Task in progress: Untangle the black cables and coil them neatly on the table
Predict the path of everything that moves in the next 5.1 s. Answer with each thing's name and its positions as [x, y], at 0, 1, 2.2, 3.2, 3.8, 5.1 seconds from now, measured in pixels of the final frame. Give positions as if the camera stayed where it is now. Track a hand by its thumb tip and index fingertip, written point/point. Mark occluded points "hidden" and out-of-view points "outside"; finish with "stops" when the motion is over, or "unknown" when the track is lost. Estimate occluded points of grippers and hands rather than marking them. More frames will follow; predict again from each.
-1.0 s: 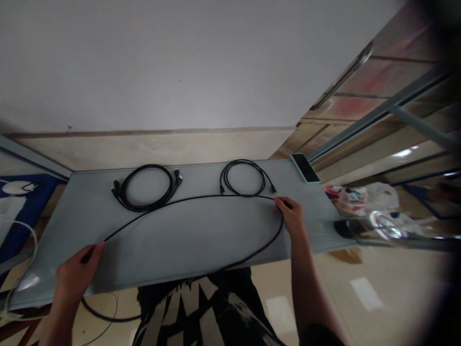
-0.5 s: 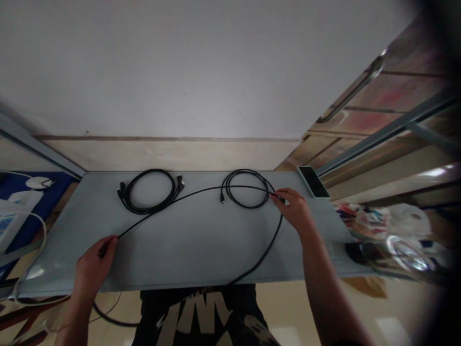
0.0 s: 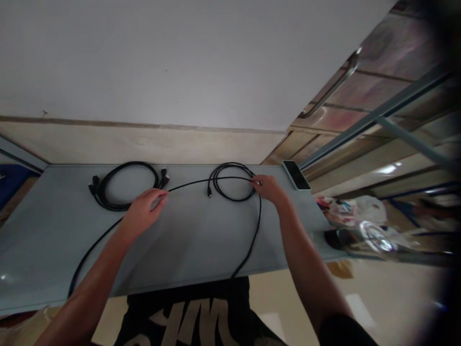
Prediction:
thick black cable: [194, 221] [206, 177] [196, 200] [195, 230] [194, 221] [196, 230]
left hand: [165, 199]/[167, 192] [187, 181]/[192, 181] [183, 184]/[186, 187] [193, 199]/[194, 200] [186, 191]/[188, 188] [189, 197]/[191, 196]
right hand: [250, 181]/[248, 181] [206, 192]/[202, 194] [227, 169]/[224, 178] [193, 202]/[187, 197] [203, 193]/[204, 191] [196, 192]/[194, 199]

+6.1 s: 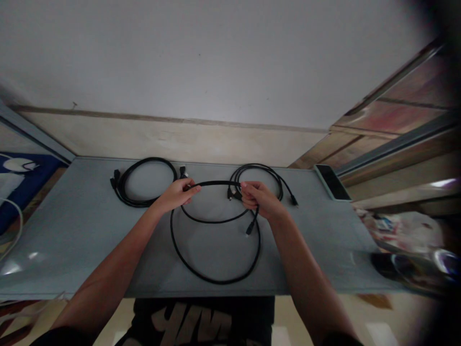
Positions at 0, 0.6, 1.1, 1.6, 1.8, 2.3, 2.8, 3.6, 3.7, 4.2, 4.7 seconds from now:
thick black cable: [215, 226] [215, 235] [220, 217] [222, 212] [224, 213] [218, 220] [219, 225] [224, 206] [224, 205] [226, 205] [217, 212]
left hand: [201, 186]/[194, 191] [206, 193]/[199, 200] [205, 182]/[199, 193] [202, 182]/[199, 194] [202, 182]/[197, 195] [201, 184]/[197, 195] [207, 189]/[204, 197] [208, 210]/[190, 217] [210, 211]/[193, 219] [205, 205]/[195, 203] [203, 191]/[200, 190]
right hand: [241, 183]/[250, 194] [223, 199]/[222, 180] [247, 175]/[245, 182] [258, 172]/[252, 179] [254, 174]/[252, 184] [233, 191]/[234, 190] [228, 188]/[232, 196] [246, 175]/[247, 183] [245, 175]/[246, 184] [237, 192]/[241, 200] [235, 184]/[237, 193]

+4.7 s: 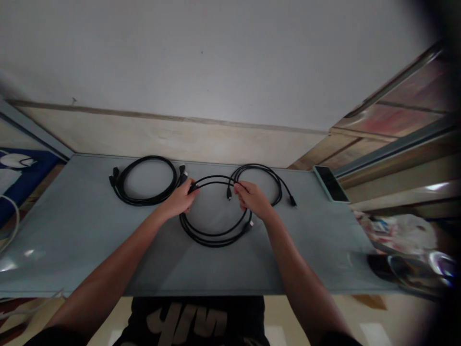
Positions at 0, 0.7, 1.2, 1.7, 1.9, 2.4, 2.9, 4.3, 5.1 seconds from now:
thick black cable: [215, 211] [211, 240] [211, 240] [215, 220] [210, 226] [213, 213] [209, 206] [197, 192] [146, 179]
left hand: [202, 190]/[199, 189] [211, 202]/[210, 206] [213, 201]/[216, 200] [203, 186]/[202, 196] [203, 187]/[198, 199] [202, 183]/[199, 197] [196, 179]/[195, 187] [182, 169]/[181, 167] [127, 168]/[128, 166]
right hand: [233, 184]/[236, 193] [216, 200]/[212, 203] [212, 205]/[212, 188] [228, 189]/[229, 186] [226, 194]/[225, 195] [229, 187]/[229, 195] [237, 187]/[229, 187] [222, 190]/[224, 174] [170, 172]/[172, 167]

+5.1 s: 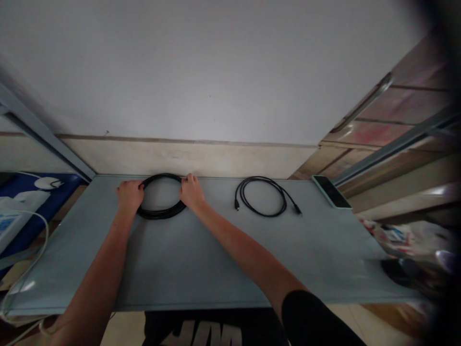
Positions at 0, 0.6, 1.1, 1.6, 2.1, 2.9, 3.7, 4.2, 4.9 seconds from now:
thin black cable: [263, 196] [263, 196] [264, 196] [264, 202] [261, 208] [259, 219] [258, 208] [247, 202] [236, 218]
left hand: [144, 185]/[143, 183] [180, 186]/[182, 179] [240, 212]/[235, 198] [218, 209]/[225, 195] [218, 199]/[220, 201] [213, 209]/[218, 211] [200, 217]/[207, 218] [219, 218]/[221, 209] [218, 189]/[219, 192]
right hand: [182, 187]/[183, 183] [237, 184]/[231, 181] [237, 188]/[234, 186] [229, 199]/[231, 199] [238, 191]/[235, 192] [239, 199]/[238, 201] [263, 180]/[261, 178] [258, 179]/[256, 177] [239, 194]/[235, 191]

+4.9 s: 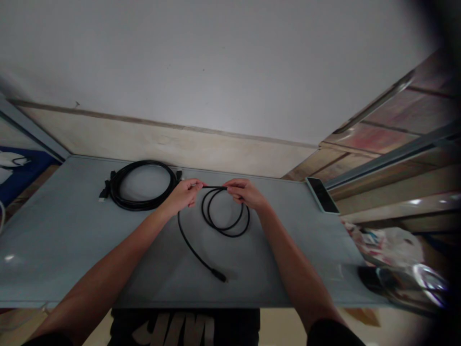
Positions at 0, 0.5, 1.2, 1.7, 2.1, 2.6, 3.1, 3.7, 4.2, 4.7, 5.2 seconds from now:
thin black cable: [220, 215] [226, 197] [213, 223] [210, 212] [210, 208] [209, 216] [208, 221] [212, 212] [213, 237] [206, 220] [208, 218]
left hand: [204, 183]/[206, 186] [180, 171]/[183, 173] [204, 189]/[209, 189] [186, 178]/[189, 183] [189, 180]/[192, 183] [193, 177]/[196, 170] [186, 173]/[190, 176] [183, 174]/[187, 176] [202, 187]/[205, 186] [180, 174]/[182, 176] [169, 168]/[172, 172]
right hand: [228, 189]/[223, 186] [254, 179]/[251, 176] [220, 192]/[214, 187] [239, 187]/[232, 184] [248, 175]/[246, 174] [232, 178]/[226, 176] [238, 181]/[232, 179] [245, 177]/[239, 171] [225, 189]/[216, 185] [253, 186]/[247, 182] [265, 184]/[261, 181]

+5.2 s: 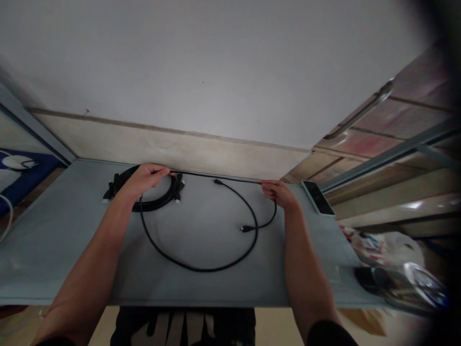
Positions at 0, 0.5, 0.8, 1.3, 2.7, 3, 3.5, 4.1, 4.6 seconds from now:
thin black cable: [207, 218] [204, 237] [208, 248] [206, 242] [186, 242] [177, 237] [182, 237] [183, 238] [201, 241]
left hand: [171, 170]/[173, 174] [192, 185]/[196, 186] [203, 191]/[208, 189] [182, 180]/[183, 182] [204, 192]/[205, 192] [195, 183]/[196, 184] [205, 195]/[203, 194] [193, 175]/[194, 176] [213, 211]/[207, 206]
right hand: [262, 186]/[258, 184] [255, 190]/[252, 188] [228, 194]/[224, 193] [244, 193]/[239, 190] [239, 247]/[226, 233] unknown

